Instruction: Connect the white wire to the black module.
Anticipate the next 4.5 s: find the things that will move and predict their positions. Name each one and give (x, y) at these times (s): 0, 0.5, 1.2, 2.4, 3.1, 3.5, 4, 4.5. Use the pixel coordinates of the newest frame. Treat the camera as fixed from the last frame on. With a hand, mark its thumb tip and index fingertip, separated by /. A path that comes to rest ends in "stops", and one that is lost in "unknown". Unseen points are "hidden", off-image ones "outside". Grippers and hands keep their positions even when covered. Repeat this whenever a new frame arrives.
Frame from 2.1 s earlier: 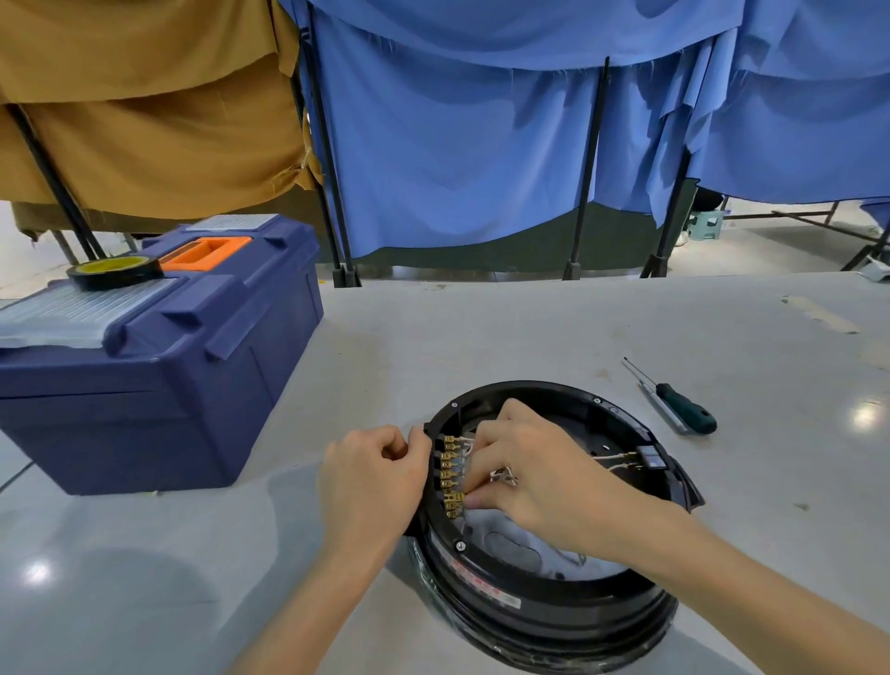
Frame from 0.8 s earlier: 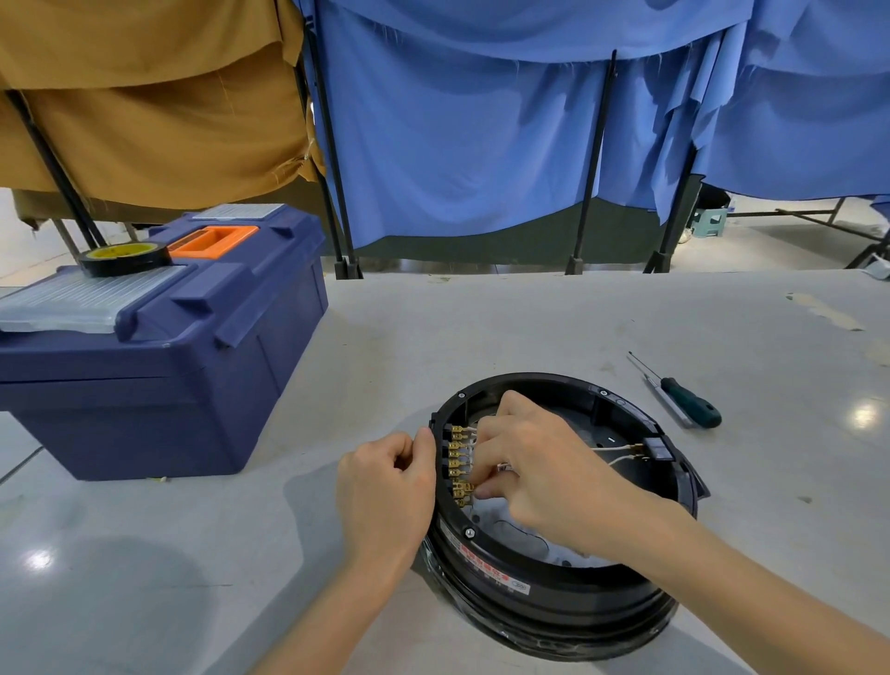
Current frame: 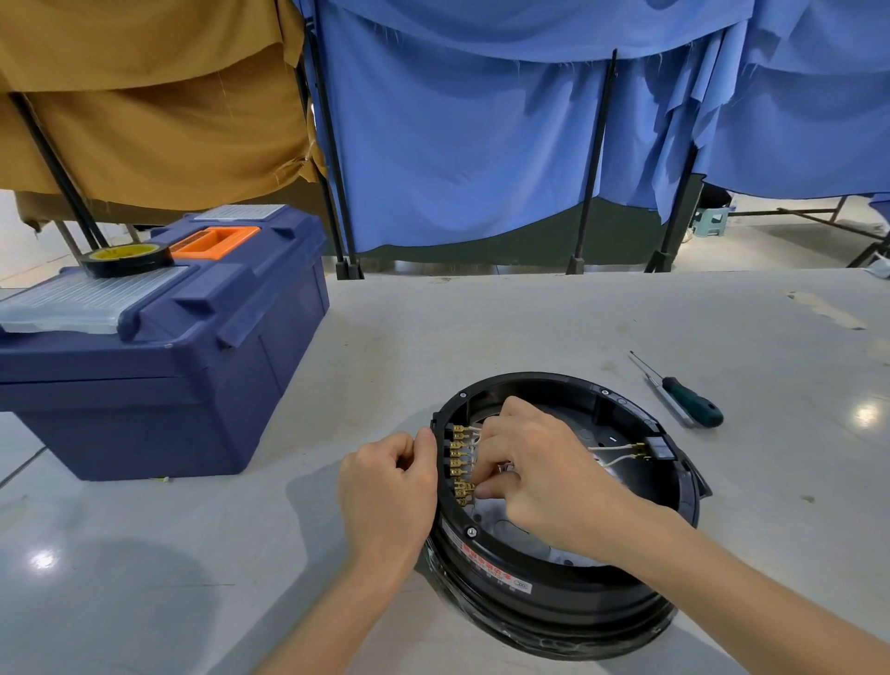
round black appliance base: (560, 512) (560, 513) (560, 512) (557, 512) (552, 497) (534, 398) (451, 286) (444, 326)
left hand: (428, 427)/(403, 487) (428, 427)/(403, 486) (432, 424)/(404, 485) (430, 505)/(409, 471) (482, 419)/(474, 408) (477, 375)/(443, 379) (382, 301)/(372, 311) (386, 332)/(380, 347)
right hand: (481, 482)/(479, 497) (484, 485)/(485, 497) (479, 478)/(471, 486) (483, 475)/(473, 485) (608, 398)/(581, 375) (623, 325)/(604, 320) (613, 330)/(598, 340) (555, 394)/(518, 390)

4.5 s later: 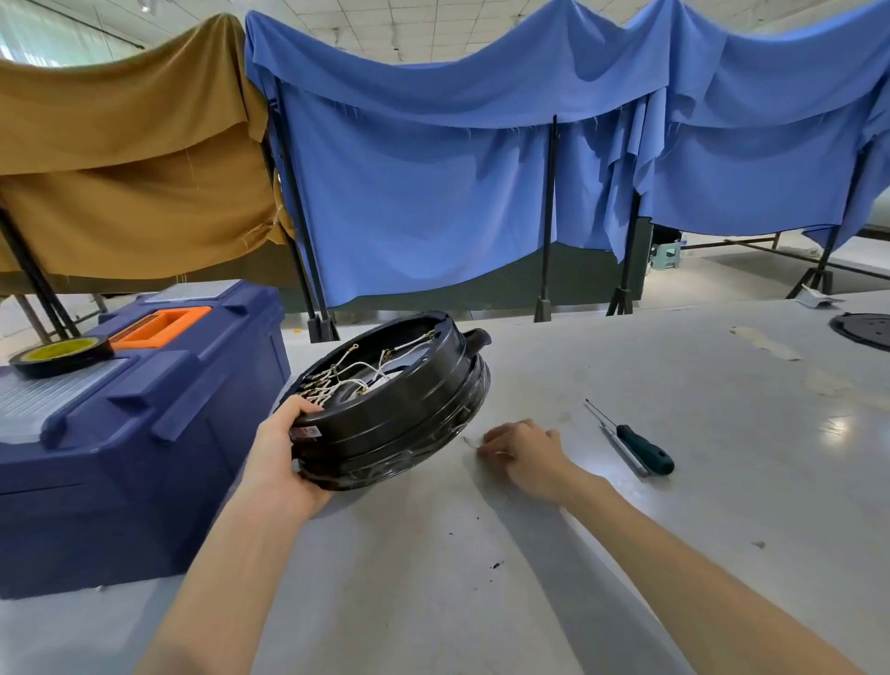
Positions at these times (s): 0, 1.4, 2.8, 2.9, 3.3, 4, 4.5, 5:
round black appliance base: (388, 399) (451, 495) (460, 544) stops
short white wire with brass terminals: (473, 444) (531, 402) (487, 449) (484, 449) (479, 438) (471, 418) (475, 432) (518, 499)
left hand: (331, 409)/(322, 428) (398, 503)/(382, 506) (421, 471)/(404, 411) (454, 458)/(451, 389) (472, 438)/(476, 437) (455, 412)/(466, 428) (476, 436)/(472, 437) (518, 493)/(516, 498)
right hand: (513, 451)/(477, 450) (524, 416)/(527, 404) (494, 470)/(487, 452) (489, 475)/(485, 455) (479, 442)/(468, 434) (477, 426)/(470, 414) (483, 431)/(479, 436) (510, 427)/(497, 423)

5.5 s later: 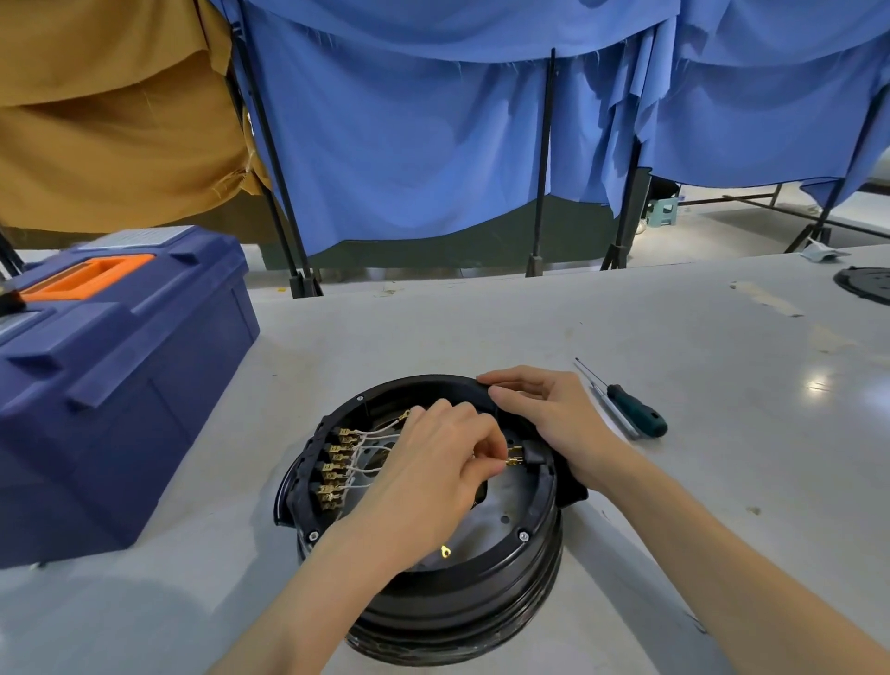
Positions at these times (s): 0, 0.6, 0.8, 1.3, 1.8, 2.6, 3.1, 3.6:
round black appliance base: (428, 515) (429, 514) (429, 515) (429, 515) (430, 514) (429, 515) (433, 513) (449, 492)
short white wire with brass terminals: (506, 461) (508, 463) (510, 464) (507, 463) (510, 465) (494, 458) (485, 454) (485, 454)
left hand: (507, 446)/(507, 453) (504, 454)/(507, 457) (506, 450)/(509, 454) (497, 451)/(503, 457) (501, 444)/(507, 451) (490, 459)/(507, 450) (433, 403)/(442, 388) (367, 406)/(369, 380)
right hand: (491, 393)/(479, 383) (491, 394)/(479, 383) (493, 394)/(479, 383) (491, 393)/(479, 382) (491, 393)/(479, 383) (491, 390)/(477, 384) (495, 388)/(496, 380) (508, 392)/(494, 371)

